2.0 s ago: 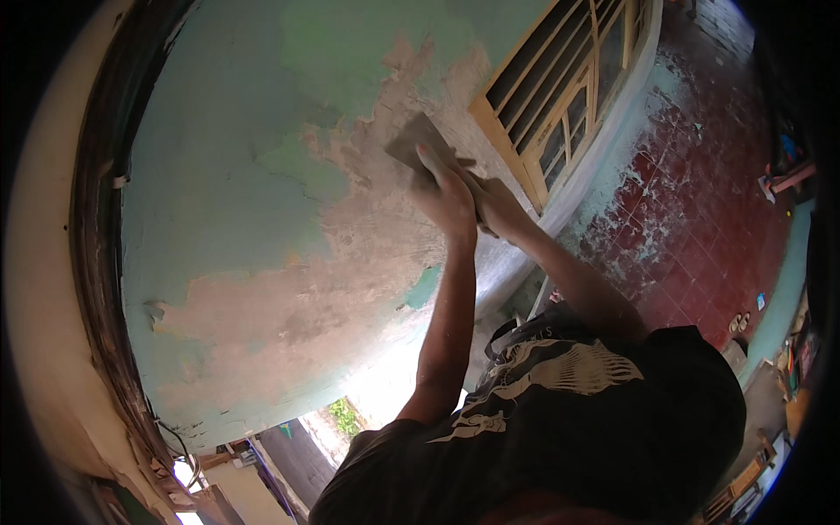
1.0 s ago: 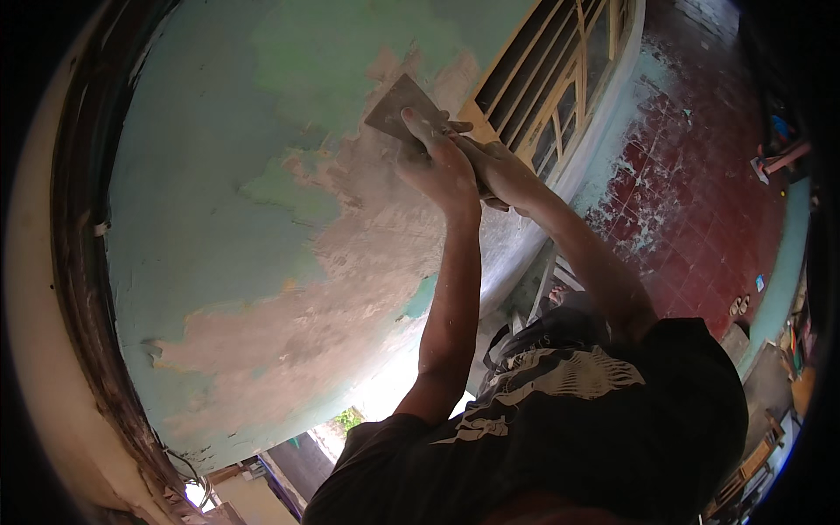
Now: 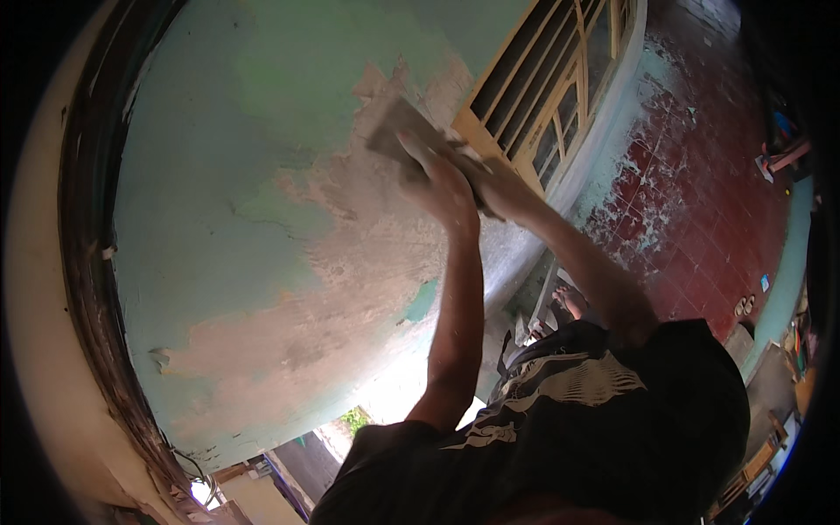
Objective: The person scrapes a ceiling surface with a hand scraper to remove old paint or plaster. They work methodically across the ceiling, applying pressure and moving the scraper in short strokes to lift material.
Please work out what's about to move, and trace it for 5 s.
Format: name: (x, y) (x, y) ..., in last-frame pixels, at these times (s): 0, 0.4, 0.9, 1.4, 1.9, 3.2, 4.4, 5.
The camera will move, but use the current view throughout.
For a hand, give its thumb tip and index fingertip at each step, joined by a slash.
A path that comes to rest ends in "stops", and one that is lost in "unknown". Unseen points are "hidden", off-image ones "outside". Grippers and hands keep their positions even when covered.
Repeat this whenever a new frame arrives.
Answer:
wide metal hand scraper: (427, 139) (448, 156) (451, 156) (429, 126) (461, 153) (430, 106) (452, 124) (424, 81)
left hand: (406, 132)/(450, 142) (427, 152)/(465, 156) (430, 141)/(465, 147) (407, 118)/(449, 123) (436, 136)/(472, 147) (411, 98)/(458, 109) (430, 123)/(469, 142) (391, 74)/(448, 94)
right hand: (450, 154)/(460, 198) (468, 166)/(483, 212) (466, 167)/(473, 201) (450, 162)/(457, 171) (468, 170)/(466, 160) (454, 118)/(460, 164) (470, 130)/(477, 173) (446, 90)/(456, 141)

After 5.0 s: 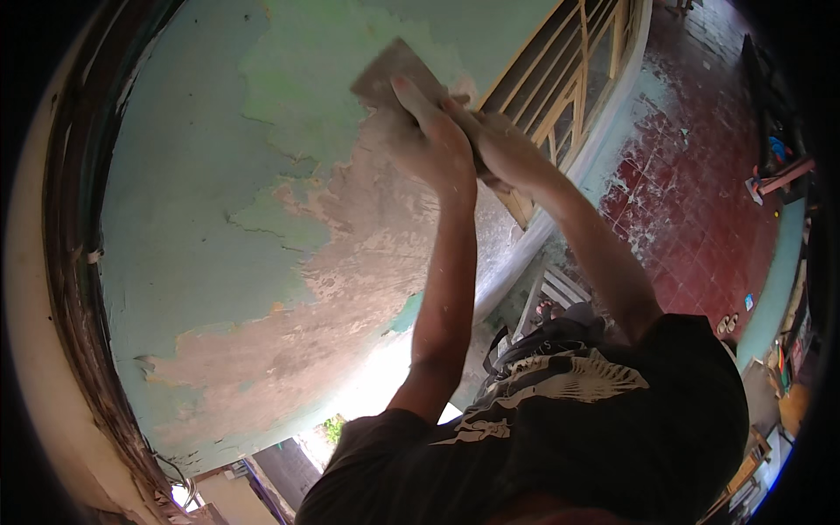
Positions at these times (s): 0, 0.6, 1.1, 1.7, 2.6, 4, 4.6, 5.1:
wide metal hand scraper: (430, 92) (413, 131) (403, 224) (414, 233) (347, 171) (225, 354) (189, 357) (392, 333)
left hand: (398, 82)/(453, 108) (395, 132)/(436, 150) (375, 227)/(418, 236) (390, 236)/(423, 245) (319, 182)/(363, 186) (227, 377)/(251, 346) (193, 374)/(225, 361) (352, 359)/(359, 352)
right hand: (452, 104)/(457, 157) (446, 139)/(452, 187) (434, 238)/(436, 273) (432, 240)/(434, 267) (380, 181)/(387, 219) (262, 361)/(273, 372) (227, 367)/(240, 374) (420, 340)/(411, 311)

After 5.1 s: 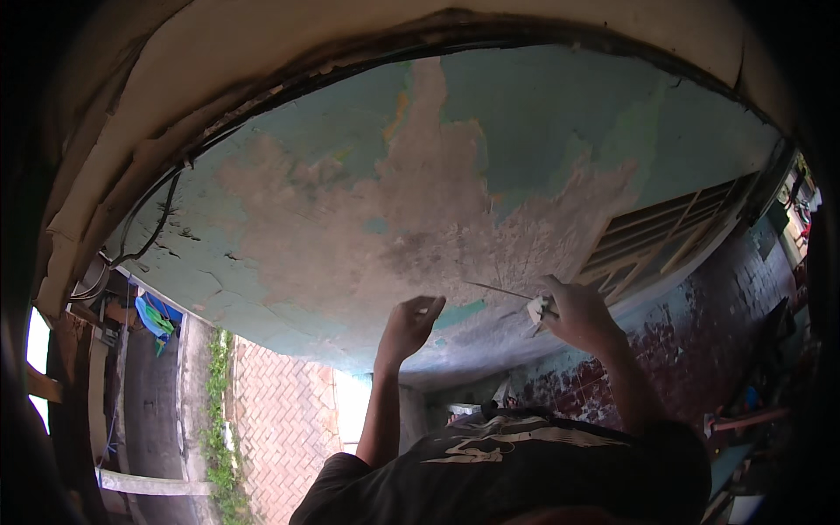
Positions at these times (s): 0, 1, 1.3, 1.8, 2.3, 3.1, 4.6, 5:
wide metal hand scraper: (514, 295) (459, 199) (448, 166) (459, 165) (460, 117) (454, 120) (465, 175) (459, 128)
left hand: (442, 300)/(437, 304) (454, 210)/(469, 227) (440, 183)/(456, 212) (454, 175)/(473, 208) (443, 118)/(469, 151) (441, 124)/(460, 159) (473, 189)/(490, 210) (469, 143)/(491, 168)
right hand: (537, 310)/(543, 287) (485, 234)/(475, 262) (475, 212)/(458, 240) (489, 205)/(470, 232) (487, 152)/(462, 181) (481, 155)/(465, 190) (497, 221)/(485, 257) (499, 183)/(489, 218)

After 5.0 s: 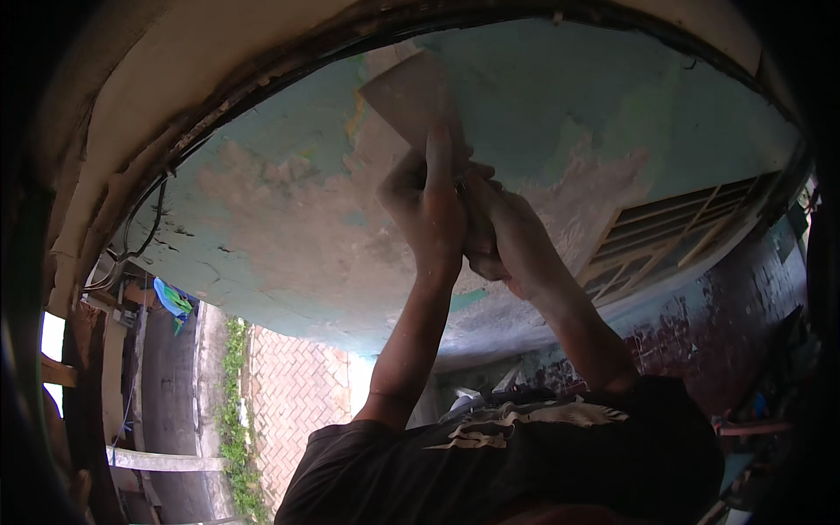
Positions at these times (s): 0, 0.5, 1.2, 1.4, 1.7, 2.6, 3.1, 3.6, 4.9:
wide metal hand scraper: (430, 118) (438, 148) (441, 149) (446, 144) (435, 110) (440, 135) (442, 148) (448, 151) (450, 162)
left hand: (440, 135)/(468, 160) (440, 146)/(468, 175) (445, 150)/(471, 174) (449, 157)/(474, 180) (439, 118)/(468, 147) (450, 152)/(473, 179) (448, 164)/(470, 190) (453, 166)/(473, 189) (450, 158)/(474, 187)
right hand: (476, 177)/(465, 214) (479, 188)/(469, 231) (483, 189)/(467, 228) (483, 192)/(477, 231) (480, 157)/(478, 205) (485, 187)/(480, 228) (481, 197)/(477, 235) (483, 206)/(479, 242) (488, 198)/(481, 242)

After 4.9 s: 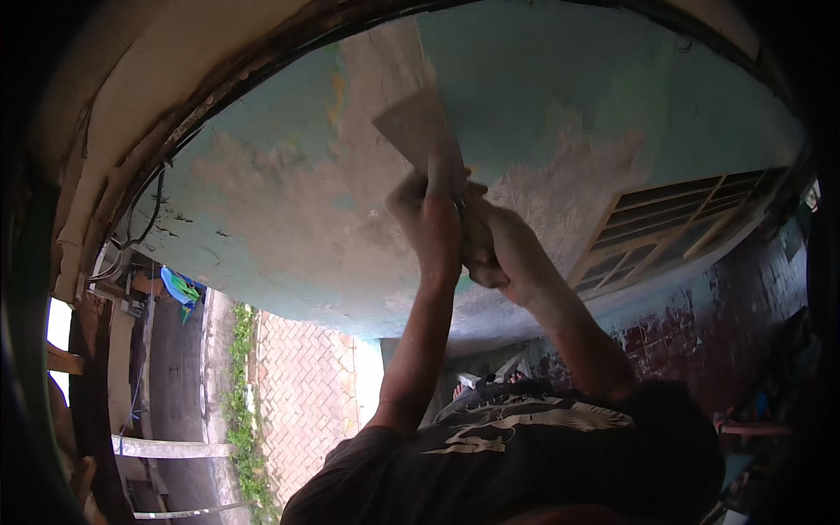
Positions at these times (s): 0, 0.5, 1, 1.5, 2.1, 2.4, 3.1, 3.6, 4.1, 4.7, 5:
wide metal hand scraper: (433, 144) (416, 126) (395, 91) (445, 186) (475, 213) (493, 238) (515, 206) (518, 223) (525, 235) (529, 211) (521, 211)
left hand: (432, 139)/(459, 168) (419, 125)/(445, 153) (396, 103)/(422, 131) (445, 193)/(461, 214) (473, 214)/(480, 237) (493, 233)/(500, 252) (518, 211)/(522, 232) (521, 227)/(529, 246) (514, 229)/(534, 245) (511, 208)/(536, 225) (505, 202)/(529, 223)
right hand: (472, 179)/(465, 222) (458, 169)/(445, 212) (435, 142)/(430, 193) (465, 221)/(466, 260) (488, 233)/(479, 269) (503, 253)/(494, 287) (525, 239)/(510, 263) (534, 249)/(528, 283) (538, 259)/(536, 289) (545, 233)/(540, 263) (534, 229)/(534, 257)

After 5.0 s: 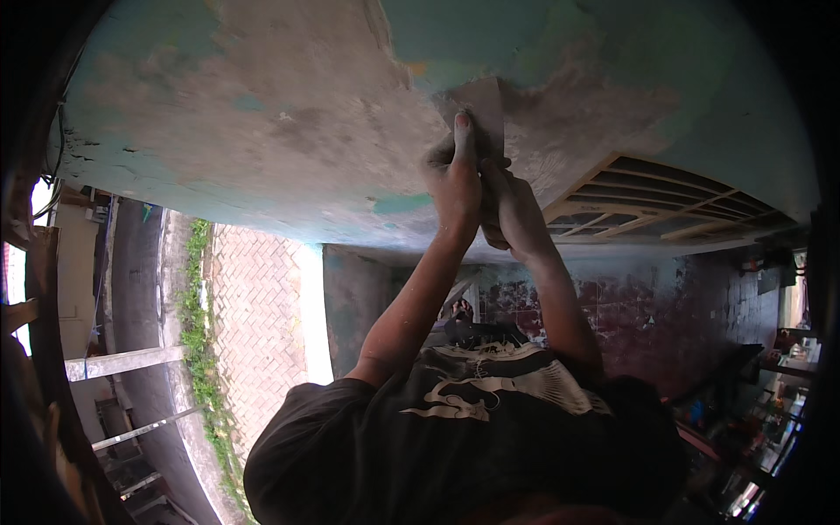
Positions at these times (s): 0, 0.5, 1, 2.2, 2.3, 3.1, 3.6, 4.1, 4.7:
wide metal hand scraper: (483, 134) (490, 130) (489, 135) (517, 185) (520, 214) (286, 66) (310, 37) outside (298, 12)
left hand: (463, 119)/(491, 151) (470, 117)/(498, 152) (472, 120)/(500, 157) (486, 156)/(500, 183) (473, 182)/(487, 204) (255, 80)/(311, 89) (278, 55)/(322, 85) outside/(293, 40) (260, 3)/(316, 31)
right hand: (496, 161)/(488, 195) (497, 162)/(490, 204) (501, 173)/(484, 210) (538, 201)/(522, 237) (535, 227)/(524, 253) (330, 105)/(307, 162) (349, 88)/(323, 143) (344, 36)/(303, 67) (331, 48)/(285, 102)

